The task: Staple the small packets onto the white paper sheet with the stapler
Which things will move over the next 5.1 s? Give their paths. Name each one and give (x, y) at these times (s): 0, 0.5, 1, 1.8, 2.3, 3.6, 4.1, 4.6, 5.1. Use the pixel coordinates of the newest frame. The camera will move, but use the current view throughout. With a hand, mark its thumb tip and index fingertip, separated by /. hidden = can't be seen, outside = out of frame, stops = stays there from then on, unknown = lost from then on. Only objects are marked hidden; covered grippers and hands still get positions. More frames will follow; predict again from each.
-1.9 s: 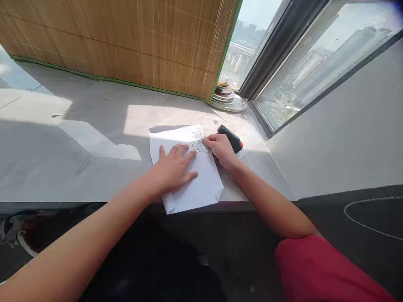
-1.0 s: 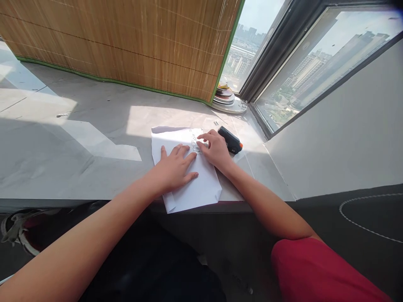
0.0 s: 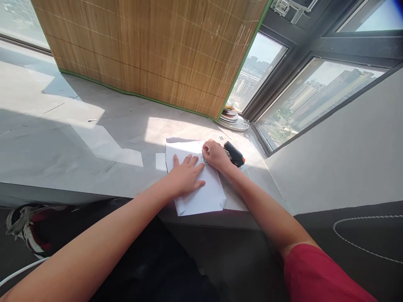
white paper sheet: (196, 178) (196, 178) (196, 178) (196, 178) (196, 178) (228, 181) (218, 174) (146, 160) (167, 165)
black and orange stapler: (234, 154) (234, 154) (234, 154) (231, 151) (233, 153) (228, 170) (221, 170) (152, 156) (166, 153)
left hand: (204, 181)/(204, 168) (203, 183)/(204, 164) (198, 181)/(200, 166) (197, 175)/(203, 165) (194, 166)/(198, 161) (174, 139)/(177, 146) (197, 158)/(195, 164) (212, 177)/(214, 185) (196, 163)/(196, 172)
right hand: (205, 150)/(203, 152) (180, 132)/(177, 136) (106, 119)/(106, 121) (221, 143)/(220, 143) (228, 153)/(230, 150) (226, 168)/(229, 172) (203, 143)/(206, 136) (144, 128)/(154, 119) (167, 136)/(175, 127)

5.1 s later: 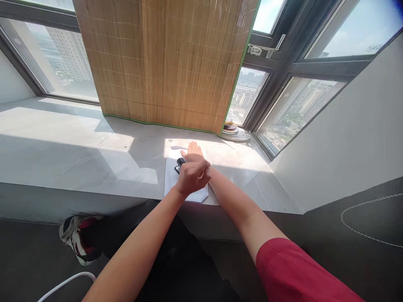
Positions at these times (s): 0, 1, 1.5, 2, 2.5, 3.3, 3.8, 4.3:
white paper sheet: (183, 174) (198, 176) stops
black and orange stapler: (181, 165) (199, 171) (201, 172) (200, 172) (202, 165) (205, 163) (202, 173) (202, 173)
small strip of staples: hidden hidden hidden hidden hidden (167, 162) (182, 162) (223, 151)
left hand: (205, 167)/(205, 173) (180, 163)/(179, 163) (173, 154)/(179, 157) (168, 148)/(177, 157) (159, 149)/(171, 143) (161, 152)/(171, 146) (175, 147)/(190, 145) (158, 150)/(169, 155)
right hand: (181, 152)/(186, 144) (205, 177)/(203, 170) (222, 164)/(214, 170) (219, 165)/(223, 178) (200, 167)/(201, 162) (204, 163)/(206, 159) (187, 164)/(182, 161) (221, 148)/(224, 152)

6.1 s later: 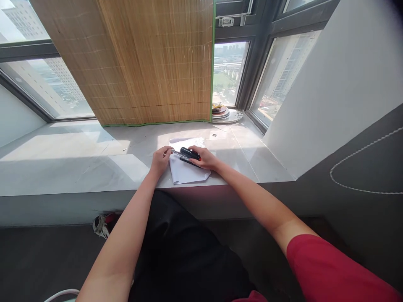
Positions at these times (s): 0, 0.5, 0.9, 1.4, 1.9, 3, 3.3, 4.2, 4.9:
black and orange stapler: (190, 156) (190, 156) (190, 156) (192, 152) (198, 150) (192, 155) (191, 155) (178, 155) (210, 141)
left hand: (171, 150)/(174, 150) (174, 151)/(176, 150) (178, 153)/(180, 154) (177, 154)/(181, 154) (179, 154)/(177, 150) (186, 160)/(183, 154) (187, 159)/(184, 155) (187, 162)/(184, 156) (196, 167)/(198, 160)
right hand: (190, 160)/(187, 151) (190, 160)/(187, 152) (191, 158)/(187, 152) (193, 151)/(190, 147) (198, 147)/(194, 144) (195, 152)/(192, 148) (195, 152)/(191, 148) (200, 155)/(195, 150) (219, 144)/(217, 139)

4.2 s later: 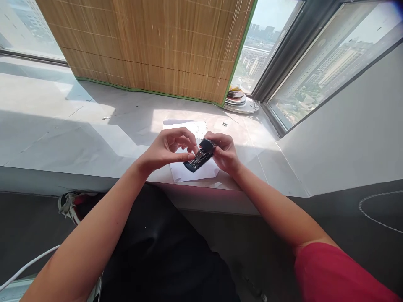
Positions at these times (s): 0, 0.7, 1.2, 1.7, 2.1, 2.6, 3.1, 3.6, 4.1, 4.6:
black and orange stapler: (201, 155) (233, 138) (223, 143) (217, 139) (214, 140) (213, 140) (212, 141) (215, 139) (226, 133) (196, 140)
left hand: (198, 160)/(193, 149) (199, 161)/(201, 153) (201, 165)/(207, 150) (204, 170)/(208, 153) (205, 169)/(208, 152) (204, 170)/(208, 152) (204, 168)/(209, 151) (204, 167)/(209, 150) (202, 167)/(205, 148) (159, 130)/(165, 127)
right hand: (215, 150)/(205, 141) (234, 137)/(232, 131) (222, 146)/(215, 134) (214, 141)/(207, 131) (212, 140)/(204, 131) (212, 141)/(203, 133) (212, 144)/(201, 136) (215, 139)/(206, 131) (223, 137)/(220, 123) (196, 143)/(195, 133)

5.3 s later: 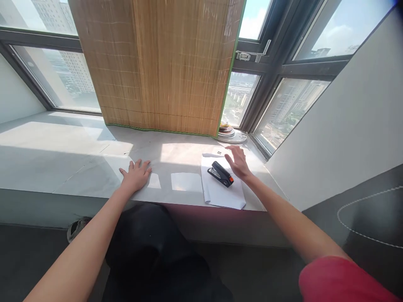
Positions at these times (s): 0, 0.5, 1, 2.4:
white paper sheet: (222, 181) (199, 175) (158, 176) (187, 177)
black and orange stapler: (220, 174) (198, 169) (159, 169) (188, 171)
left hand: (149, 167)/(150, 162) (137, 160)/(143, 159) (123, 160)/(129, 161) (145, 167)/(142, 162)
right hand: (222, 158)/(222, 151) (191, 156)/(192, 151) (161, 152)/(161, 143) (192, 165)/(186, 162)

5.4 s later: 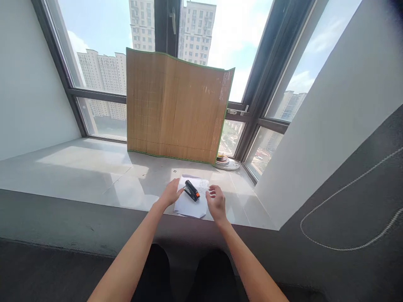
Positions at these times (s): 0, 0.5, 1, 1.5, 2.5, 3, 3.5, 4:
black and orange stapler: (191, 190) (193, 194) (197, 197) (197, 197) (178, 202) (193, 198) (202, 194) (202, 194)
left hand: (182, 190)/(182, 182) (186, 203)/(182, 193) (186, 203)/(183, 192) (184, 198)/(181, 193) (161, 189)/(172, 186) (161, 190)/(166, 190) (179, 177)/(189, 180) (170, 179)/(172, 178)
right hand: (205, 190)/(209, 186) (200, 195)/(196, 191) (202, 199)/(203, 199) (203, 198)/(206, 201) (179, 206)/(171, 205) (193, 199)/(194, 195) (183, 193)/(181, 190) (215, 184)/(212, 185)

